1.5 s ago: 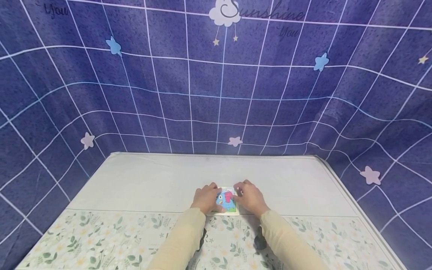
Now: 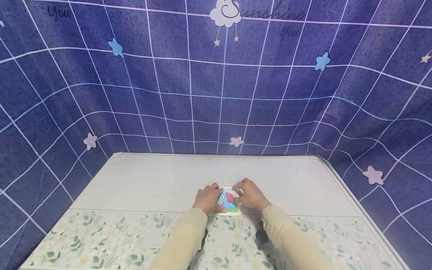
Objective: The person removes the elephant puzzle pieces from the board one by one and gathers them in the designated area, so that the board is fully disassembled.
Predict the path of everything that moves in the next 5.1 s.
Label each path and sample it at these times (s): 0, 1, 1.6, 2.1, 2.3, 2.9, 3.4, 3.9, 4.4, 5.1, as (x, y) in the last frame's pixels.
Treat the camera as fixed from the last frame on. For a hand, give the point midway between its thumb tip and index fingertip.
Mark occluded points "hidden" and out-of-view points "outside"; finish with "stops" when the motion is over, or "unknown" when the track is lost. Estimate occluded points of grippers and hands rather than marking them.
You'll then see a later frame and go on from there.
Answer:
pink and white puzzle piece: (233, 193) (234, 192) (240, 191) (248, 188) (252, 188) (258, 190) stops
right hand: (228, 196) (229, 194) (236, 191) (245, 188) (248, 188) (255, 191) (256, 192) (254, 192) (253, 192) (249, 188)

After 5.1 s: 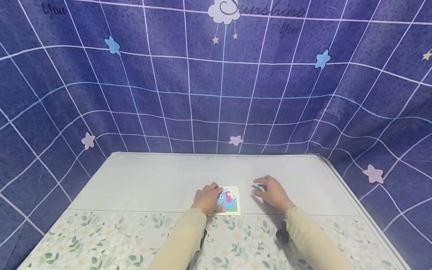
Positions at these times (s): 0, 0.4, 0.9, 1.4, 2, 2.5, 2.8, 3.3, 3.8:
right hand: (249, 187) (242, 186) (235, 189) (231, 196) (229, 200) stops

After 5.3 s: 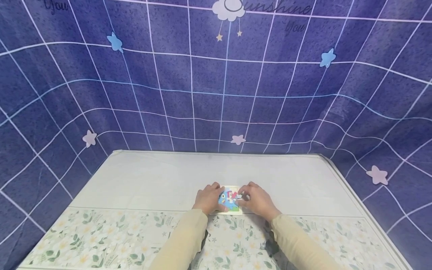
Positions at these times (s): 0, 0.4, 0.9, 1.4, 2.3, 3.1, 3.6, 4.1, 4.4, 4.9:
pink and blue puzzle piece: (236, 196) (236, 196) (236, 196) (236, 196) (238, 191) (250, 186) (263, 185) (272, 188) stops
right hand: (233, 199) (233, 198) (235, 197) (234, 198) (236, 194) (250, 187) (262, 185) (271, 188) (272, 190) (272, 192)

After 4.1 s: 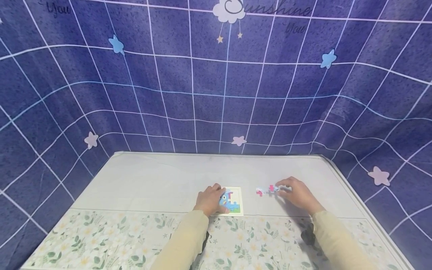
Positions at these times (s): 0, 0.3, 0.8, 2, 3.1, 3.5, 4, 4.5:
right hand: (272, 189) (273, 191) (273, 193) (271, 190) (250, 195) (243, 200) (234, 204) (233, 206)

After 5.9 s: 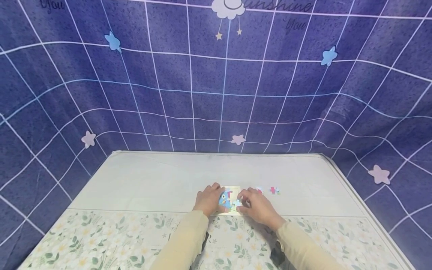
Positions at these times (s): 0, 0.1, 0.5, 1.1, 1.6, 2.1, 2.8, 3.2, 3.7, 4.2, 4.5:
blue and green puzzle piece: (237, 204) (237, 204) (238, 203) (239, 204) (239, 204) (246, 198) (261, 192) (270, 190) (283, 189) (290, 190) (291, 190)
right hand: (233, 205) (233, 204) (235, 206) (236, 205) (237, 205) (244, 199) (259, 192) (269, 190) (282, 189) (288, 191) (290, 192)

